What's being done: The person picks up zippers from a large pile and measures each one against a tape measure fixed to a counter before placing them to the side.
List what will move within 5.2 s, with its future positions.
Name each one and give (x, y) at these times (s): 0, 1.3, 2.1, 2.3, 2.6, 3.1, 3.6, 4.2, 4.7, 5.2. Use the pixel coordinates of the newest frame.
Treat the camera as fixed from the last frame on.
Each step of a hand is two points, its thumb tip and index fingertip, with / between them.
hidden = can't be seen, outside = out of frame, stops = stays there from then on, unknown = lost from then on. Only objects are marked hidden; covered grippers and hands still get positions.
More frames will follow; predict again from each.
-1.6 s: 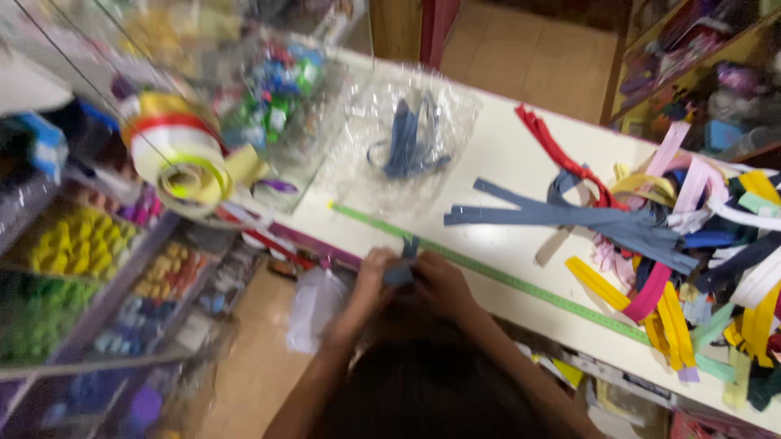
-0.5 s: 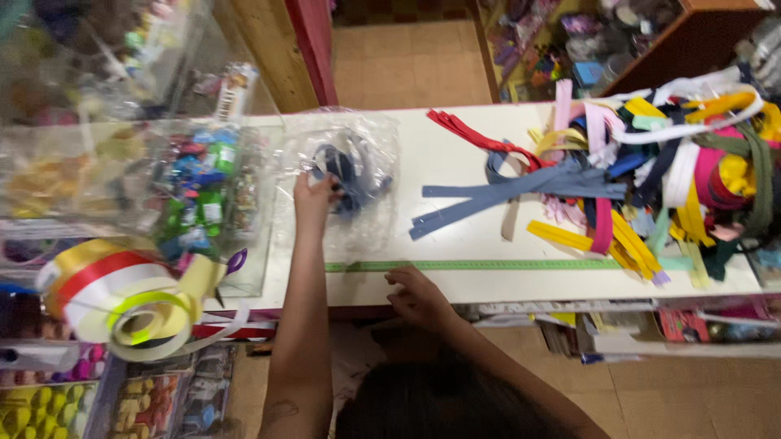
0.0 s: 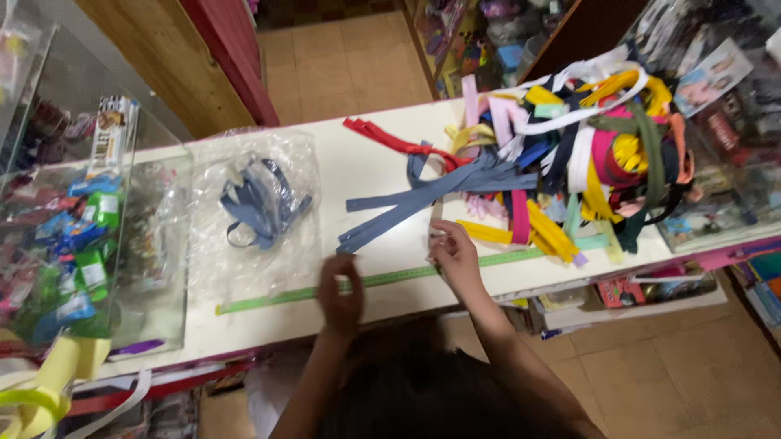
blue zipper: (417, 201) (390, 195) (319, 312) (323, 311) (320, 309) (357, 294) (366, 286) (354, 286) (326, 300) (324, 297)
left hand: (350, 265)/(351, 257) (374, 188)/(375, 177) (238, 348)/(232, 337) (226, 359)/(230, 345) (226, 354)/(236, 339) (255, 341)/(259, 329) (276, 330)/(281, 318) (268, 327)/(266, 323) (231, 325)/(225, 324) (241, 325)/(236, 324)
right hand: (437, 249)/(432, 230) (430, 230)/(426, 201) (373, 289)/(364, 274) (373, 285)/(366, 269) (380, 280)/(372, 265) (297, 341)/(297, 338) (306, 325)/(303, 326) (332, 302)/(336, 304) (381, 270)/(383, 272) (338, 300)/(341, 293)

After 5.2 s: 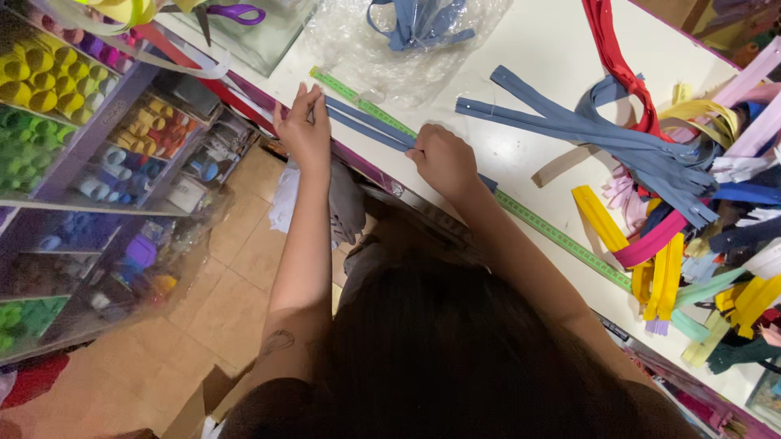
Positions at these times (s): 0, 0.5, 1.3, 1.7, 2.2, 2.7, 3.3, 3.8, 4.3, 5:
blue zipper: (403, 140) (392, 141) (406, 147) (412, 141) (415, 132) (392, 126) (376, 142) (382, 138) (385, 134) (387, 134)
left hand: (322, 98)/(320, 93) (324, 96)/(323, 94) (321, 99)/(312, 86) (462, 177)/(461, 157) (454, 167)/(451, 158) (430, 155)/(431, 154) (287, 96)/(287, 98) (308, 94)/(308, 89) (313, 85)/(310, 81) (311, 82)/(309, 79)
right hand: (413, 151)/(420, 149) (423, 160)/(429, 163) (477, 177)/(490, 186) (465, 173)/(472, 168) (460, 174)/(467, 165) (456, 176)/(467, 171) (461, 186)/(461, 184) (458, 188)/(459, 188) (464, 185)/(464, 190) (467, 190)/(468, 191)

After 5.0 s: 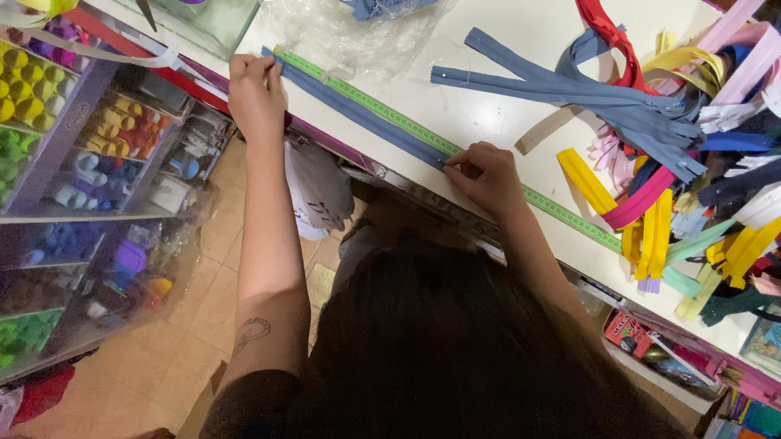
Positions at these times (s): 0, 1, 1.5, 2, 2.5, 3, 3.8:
blue zipper: (360, 115) (346, 117) (314, 62) outside outside stops
left hand: (274, 65)/(272, 61) (310, 128)/(309, 127) (326, 98)/(327, 93) outside outside (470, 117)/(486, 110) (557, 99)/(555, 87)
right hand: (448, 167)/(448, 167) (390, 157)/(398, 144) (327, 92)/(324, 77) (343, 85)/(338, 49) (459, 138)/(460, 122) (560, 171)/(564, 161) (531, 161)/(524, 157)

